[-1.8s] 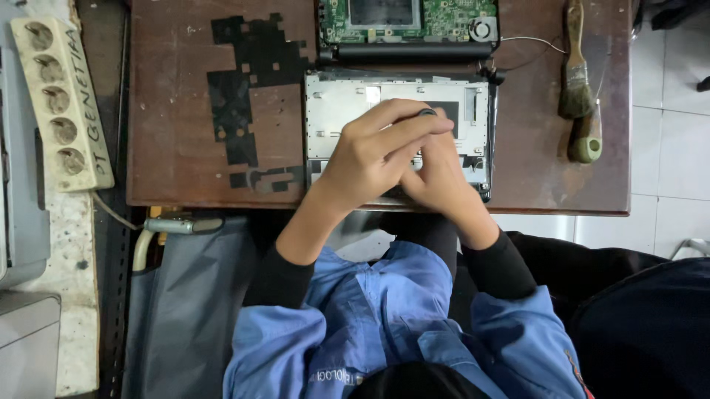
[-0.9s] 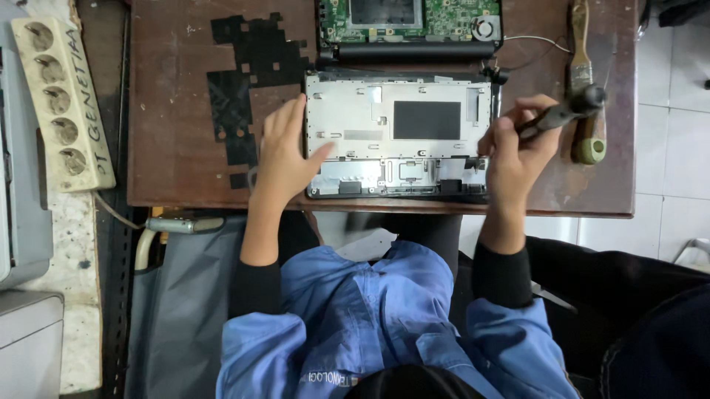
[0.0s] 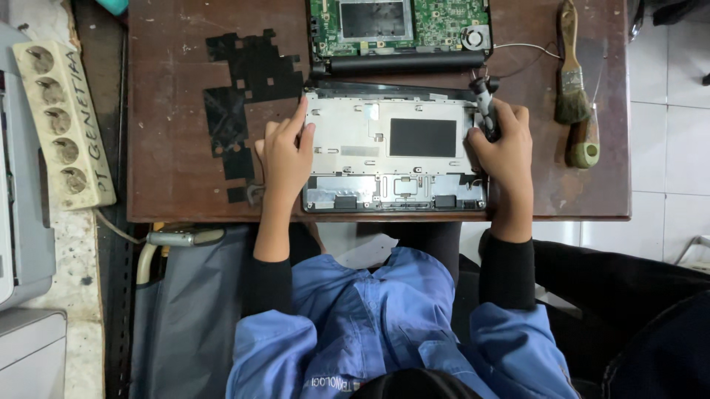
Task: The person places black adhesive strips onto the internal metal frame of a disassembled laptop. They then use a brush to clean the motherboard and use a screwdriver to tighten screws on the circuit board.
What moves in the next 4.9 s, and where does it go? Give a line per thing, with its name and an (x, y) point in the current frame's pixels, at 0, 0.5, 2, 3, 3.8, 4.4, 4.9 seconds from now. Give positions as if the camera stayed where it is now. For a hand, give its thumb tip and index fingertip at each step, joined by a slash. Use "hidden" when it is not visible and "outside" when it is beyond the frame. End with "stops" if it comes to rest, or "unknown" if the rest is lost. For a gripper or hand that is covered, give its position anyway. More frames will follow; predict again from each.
black and grey screwdriver: (487, 113) (488, 108) (513, 100) (506, 96) (500, 100) (504, 98) (506, 99)
left hand: (310, 126)/(304, 101) (314, 112)/(299, 121) (311, 92)/(314, 85) (319, 92)/(313, 112) (322, 122)/(306, 93) (316, 105)/(312, 89) (314, 103)/(309, 82)
right hand: (473, 132)/(489, 102) (477, 121)/(484, 103) (494, 109)/(503, 102) (489, 102)/(499, 98) (487, 111)/(497, 106) stops

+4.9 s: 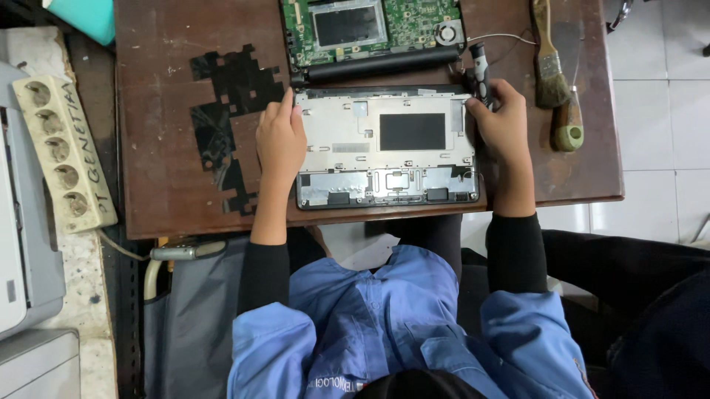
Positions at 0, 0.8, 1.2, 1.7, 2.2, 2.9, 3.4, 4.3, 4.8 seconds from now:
black and grey screwdriver: (483, 89) (487, 87) (486, 88) (497, 93) (500, 105) stops
left hand: (296, 110)/(289, 91) (294, 109)/(283, 85) (291, 105)/(285, 92) (203, 180)/(210, 168) (243, 167)/(242, 151) (245, 148)/(244, 147) (206, 136)/(208, 130) (222, 146)/(215, 130) (220, 147)/(221, 146)
right hand: (469, 101)/(477, 89) (471, 100)/(477, 92) (475, 98)/(482, 82) (498, 106)/(511, 79) (491, 150)/(493, 136) (488, 188)/(492, 180) (511, 184)/(510, 181) (267, 110)/(265, 111) (267, 127)/(266, 124)

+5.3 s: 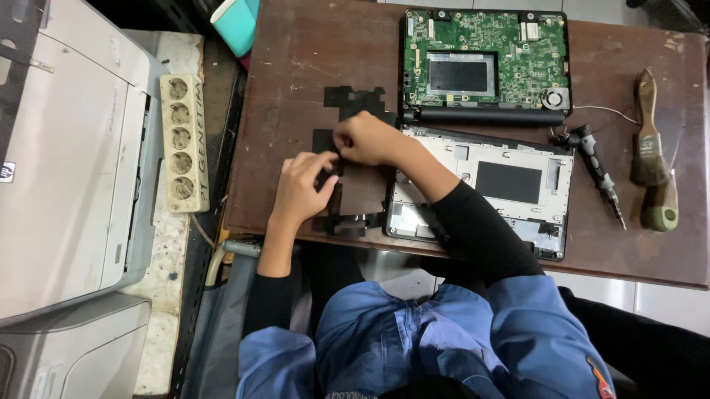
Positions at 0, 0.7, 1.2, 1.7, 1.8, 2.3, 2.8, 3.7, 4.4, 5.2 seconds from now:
black adhesive cut-out sheet: (337, 147) (329, 139) (328, 137) (329, 138) (331, 137) (334, 135) (337, 134) (444, 75) (496, 194) (488, 187)
left hand: (336, 178)/(336, 160) (300, 164)/(301, 162) (291, 169)/(296, 164) (317, 149)/(313, 124) (323, 151)/(316, 114) (325, 150)/(309, 103) (314, 144)/(334, 96) (301, 160)/(310, 140) (421, 170)/(413, 157) (402, 163)/(396, 153)
right hand: (343, 151)/(343, 149) (308, 154)/(301, 140) (336, 135)/(331, 132) (336, 136)/(332, 133) (334, 137)/(326, 127) (345, 101)/(359, 74) (352, 102)/(362, 73) unknown

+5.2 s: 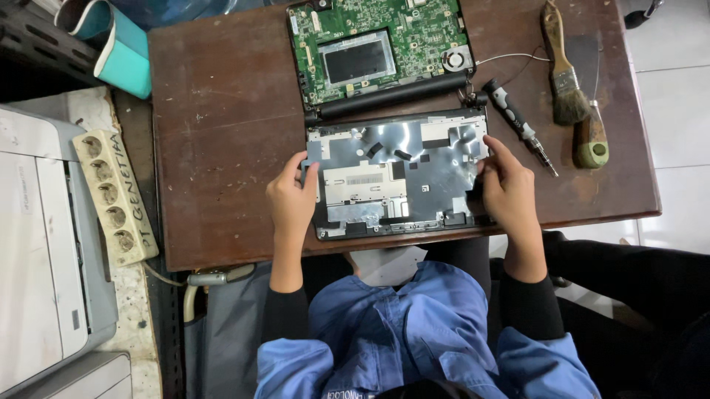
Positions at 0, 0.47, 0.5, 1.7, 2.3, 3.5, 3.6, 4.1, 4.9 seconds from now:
left hand: (312, 165)/(305, 157) (308, 166)/(305, 157) (309, 166)/(305, 158) (318, 170)/(318, 158) (310, 177)/(309, 158) (318, 174)/(315, 162) (317, 174)/(314, 163) (316, 172)/(316, 168) (333, 158)/(323, 160)
right hand: (488, 168)/(483, 139) (473, 171)/(475, 159) (474, 171)/(476, 160) (480, 169)/(486, 165) (482, 173)/(482, 164) (384, 165)/(374, 139) (382, 164)/(372, 139) (376, 150)/(368, 140) (369, 140)/(362, 132)

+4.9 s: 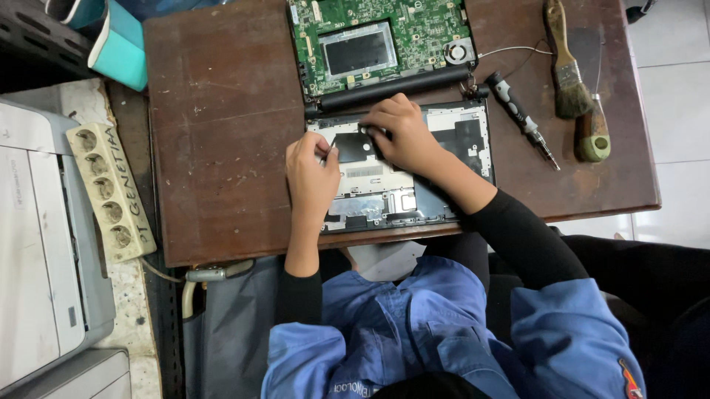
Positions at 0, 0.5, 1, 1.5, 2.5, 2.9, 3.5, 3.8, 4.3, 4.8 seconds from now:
left hand: (334, 151)/(325, 153) (361, 149)/(343, 129) (367, 146)/(356, 140) (352, 146)/(348, 145) (361, 138)/(358, 133) (359, 135)/(357, 132) (358, 136)/(357, 132) (346, 136)/(352, 128) (311, 160)/(313, 107) (308, 153)/(312, 108)
right hand: (371, 133)/(364, 124) (533, 117)/(524, 106) (476, 135)/(477, 110) (445, 139)/(444, 120) (468, 133)/(468, 115) (474, 140)/(471, 115) (469, 142)/(465, 114) (462, 142)/(456, 117) (463, 141)/(467, 123) (464, 133)/(463, 121)

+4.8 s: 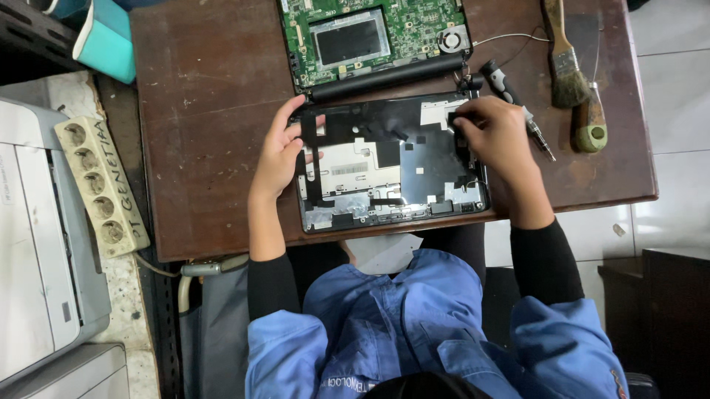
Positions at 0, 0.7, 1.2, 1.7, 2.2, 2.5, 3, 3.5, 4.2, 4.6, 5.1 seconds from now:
black adhesive cut-out sheet: (392, 146) (390, 145) (390, 140) (390, 138) (390, 137) (393, 137) (384, 140) stops
left hand: (300, 144)/(302, 96) (314, 142)/(302, 103) (314, 140)/(301, 102) (331, 143)/(306, 106) (331, 138)/(312, 104) (332, 137)/(314, 104) (306, 137)/(299, 120) (296, 129)/(313, 124) (301, 137)/(333, 120) (338, 141)/(338, 120) (426, 172)/(430, 133)
right hand: (459, 122)/(458, 109) (464, 120)/(461, 104) (466, 113)/(461, 99) (466, 119)/(469, 90) (464, 115)/(469, 109) (472, 108)/(475, 97) (467, 97)/(459, 66) (452, 99)/(432, 90) (460, 101)/(439, 85) (464, 113)/(450, 92) (464, 120)/(457, 106)

